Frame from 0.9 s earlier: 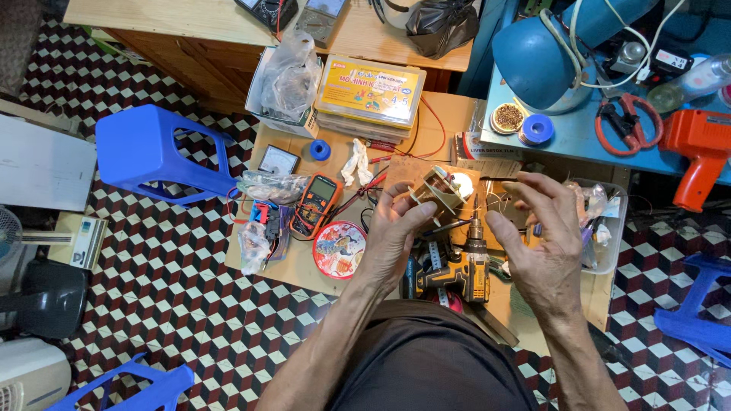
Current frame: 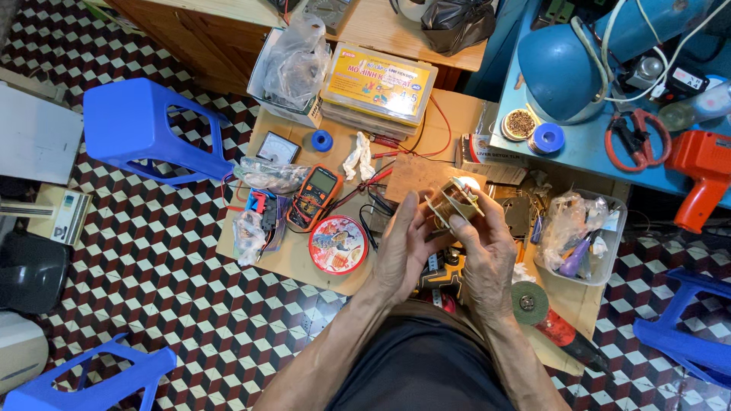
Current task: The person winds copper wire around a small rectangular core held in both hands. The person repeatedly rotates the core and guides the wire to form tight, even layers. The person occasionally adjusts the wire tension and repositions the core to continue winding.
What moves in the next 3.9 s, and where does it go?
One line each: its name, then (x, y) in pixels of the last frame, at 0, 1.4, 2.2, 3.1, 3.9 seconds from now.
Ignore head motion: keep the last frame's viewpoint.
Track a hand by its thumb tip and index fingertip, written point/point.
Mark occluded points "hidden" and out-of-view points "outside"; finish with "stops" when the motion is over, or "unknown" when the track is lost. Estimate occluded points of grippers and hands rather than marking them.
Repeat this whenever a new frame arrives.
small rectangular transformer bobbin core: (453, 204) (472, 205) (475, 217) stops
left hand: (414, 205)/(433, 194) (469, 244)/(438, 187) (466, 249)/(446, 197) (472, 244)/(449, 205) (468, 244)/(445, 198)
right hand: (456, 220)/(467, 188) (478, 223)/(486, 193) (480, 229)/(475, 207) (484, 224)/(476, 203) (482, 227)/(493, 197)

